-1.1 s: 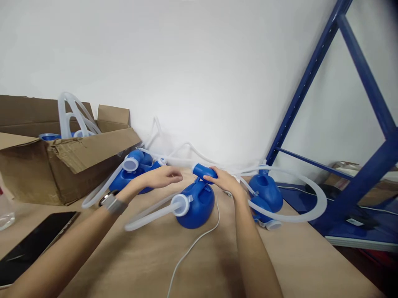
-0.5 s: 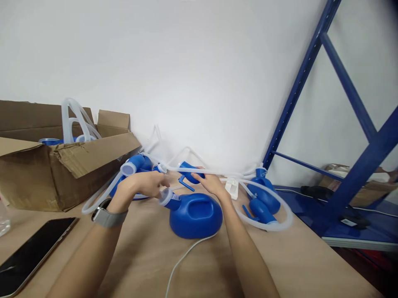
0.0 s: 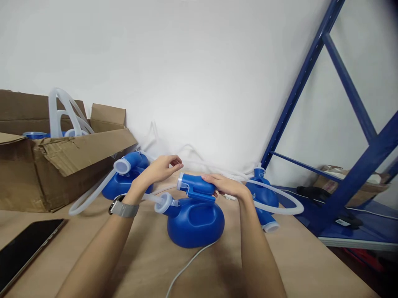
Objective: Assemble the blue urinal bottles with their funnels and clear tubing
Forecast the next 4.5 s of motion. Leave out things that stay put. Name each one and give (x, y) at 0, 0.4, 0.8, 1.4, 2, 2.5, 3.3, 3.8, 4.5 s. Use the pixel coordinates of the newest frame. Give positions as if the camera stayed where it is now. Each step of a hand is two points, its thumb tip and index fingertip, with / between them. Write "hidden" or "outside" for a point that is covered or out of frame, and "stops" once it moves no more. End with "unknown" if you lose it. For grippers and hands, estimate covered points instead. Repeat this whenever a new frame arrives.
blue funnel with handle: (198, 185) (209, 163) (202, 159) (202, 160) (202, 160) (201, 170) (198, 176) (194, 181) (193, 166)
long clear tubing: (297, 208) (292, 221) (287, 231) (289, 231) (291, 233) (297, 232) (302, 222) (300, 218) (287, 231)
clear round funnel lid: (180, 180) (194, 150) (187, 148) (188, 149) (187, 149) (177, 156) (148, 206) stops
white funnel rim ring: (181, 181) (196, 152) (188, 150) (190, 151) (189, 151) (184, 161) (183, 170) (176, 175) (158, 168)
left hand: (184, 165)/(182, 167) (191, 166)/(187, 167) (191, 161)/(184, 172) (179, 162)/(186, 163) (185, 160)/(185, 149) (175, 149)/(177, 152) (188, 173)/(180, 176) (180, 179)/(167, 177) (166, 180)/(153, 182)
right hand: (200, 175)/(201, 187) (215, 159)/(209, 161) (196, 169)/(205, 152) (199, 165)/(205, 160) (197, 166)/(204, 159) (199, 176)/(200, 168) (195, 182)/(197, 175) (195, 188)/(193, 180) (190, 176)/(194, 160)

